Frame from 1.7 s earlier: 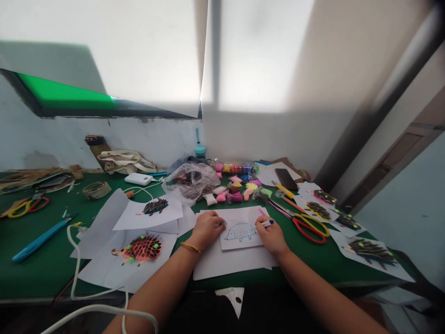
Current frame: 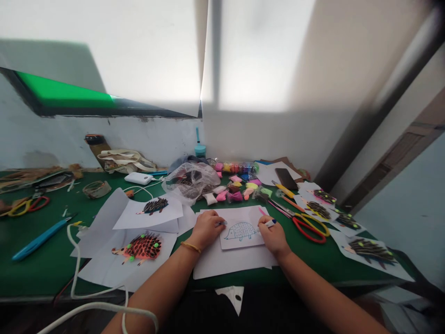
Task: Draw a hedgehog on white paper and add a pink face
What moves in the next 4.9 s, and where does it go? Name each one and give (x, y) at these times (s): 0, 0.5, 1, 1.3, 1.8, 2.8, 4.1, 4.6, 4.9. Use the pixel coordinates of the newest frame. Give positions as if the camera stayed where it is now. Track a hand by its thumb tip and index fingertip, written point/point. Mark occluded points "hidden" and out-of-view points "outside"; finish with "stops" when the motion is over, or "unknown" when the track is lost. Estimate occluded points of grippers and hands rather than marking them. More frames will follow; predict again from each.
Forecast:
white marker with blue end: (268, 224) (269, 224) (268, 222) (258, 226) (244, 227) (240, 220) (273, 214) stops
right hand: (262, 225)/(261, 229) (262, 224)/(261, 229) (258, 220)/(257, 221) (252, 226)/(250, 222) (243, 226)/(240, 223) (242, 216)/(237, 218) (263, 217)/(259, 216) (253, 222)/(251, 223) (253, 220)/(252, 222)

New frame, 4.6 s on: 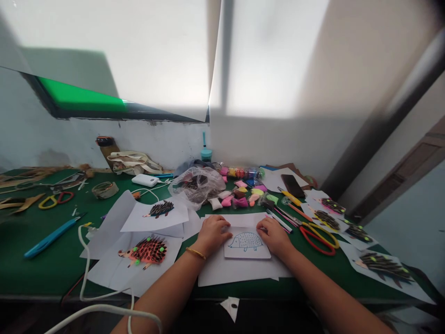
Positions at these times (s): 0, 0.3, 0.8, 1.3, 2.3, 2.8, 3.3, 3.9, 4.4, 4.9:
small packet of pink clay: hidden hidden hidden hidden hidden hidden (256, 204) (245, 238) (249, 245) (250, 245)
left hand: (231, 235)/(231, 227) (229, 230)/(228, 230) (230, 233)/(230, 227) (227, 227)/(227, 229) (227, 229)/(228, 223) (228, 228)/(228, 224) (221, 217)/(224, 213) (249, 238)/(249, 241) (251, 243)/(247, 248) (251, 246)/(248, 241)
right hand: (260, 229)/(257, 231) (260, 228)/(258, 229) (260, 227)/(257, 226) (259, 226)/(256, 221) (262, 226)/(258, 224) (260, 212)/(260, 210) (255, 204)/(254, 206) (247, 244)/(245, 228) (247, 247)/(243, 245) (250, 243)/(243, 248)

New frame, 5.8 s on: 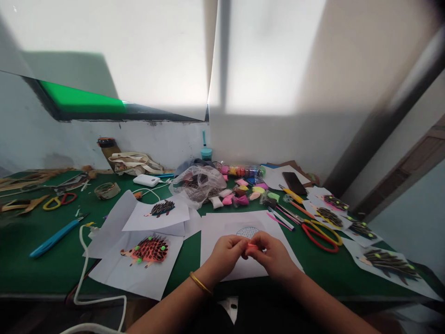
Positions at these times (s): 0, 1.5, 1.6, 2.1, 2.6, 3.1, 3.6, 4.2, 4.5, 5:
small packet of pink clay: (251, 248) (249, 244) (248, 245) (248, 244) (247, 240) (247, 242) (247, 242) (247, 243) stops
left hand: (250, 241)/(254, 254) (250, 238)/(254, 247) (252, 241)/(253, 248) (252, 242)/(250, 243) (251, 240)/(250, 243) (251, 241)/(249, 243) (250, 240)/(246, 244) (253, 246)/(250, 247) (247, 240)/(247, 239) (249, 239)/(249, 245)
right hand: (245, 247)/(251, 253) (246, 247)/(242, 238) (245, 248)/(242, 241) (246, 249)/(244, 235) (249, 244)/(243, 236) (247, 244)/(242, 241) (249, 243)/(243, 238) (244, 249)/(247, 240) (248, 245)/(246, 255) (250, 253)/(253, 255)

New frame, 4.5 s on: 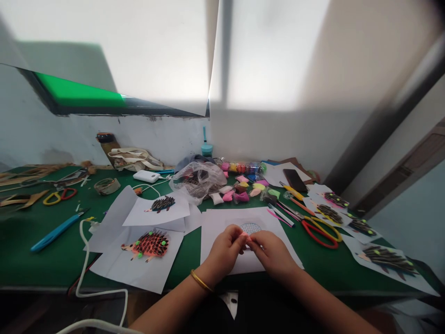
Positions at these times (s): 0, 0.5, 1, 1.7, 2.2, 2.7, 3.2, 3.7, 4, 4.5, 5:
small packet of pink clay: (247, 241) (248, 242) (250, 246) (250, 248) (247, 242) (250, 244) (249, 241) (256, 243) (261, 242) (261, 240) (257, 239)
left hand: (247, 235)/(247, 235) (249, 235)/(249, 241) (251, 241)/(252, 246) (251, 239)/(250, 249) (249, 236)/(248, 247) (253, 238)/(252, 244) (255, 242)/(252, 235) (256, 234)/(257, 242) (262, 233)/(269, 246) (266, 236)/(261, 242) (262, 237)/(254, 242)
right hand: (247, 240)/(245, 250) (250, 249)/(252, 251) (247, 246)/(257, 248) (249, 249)/(255, 255) (251, 253)/(251, 244) (254, 239)/(251, 242) (252, 242)/(251, 247) (259, 248)/(248, 230) (260, 244)/(260, 247) (262, 247)/(255, 234) (265, 238)/(256, 242)

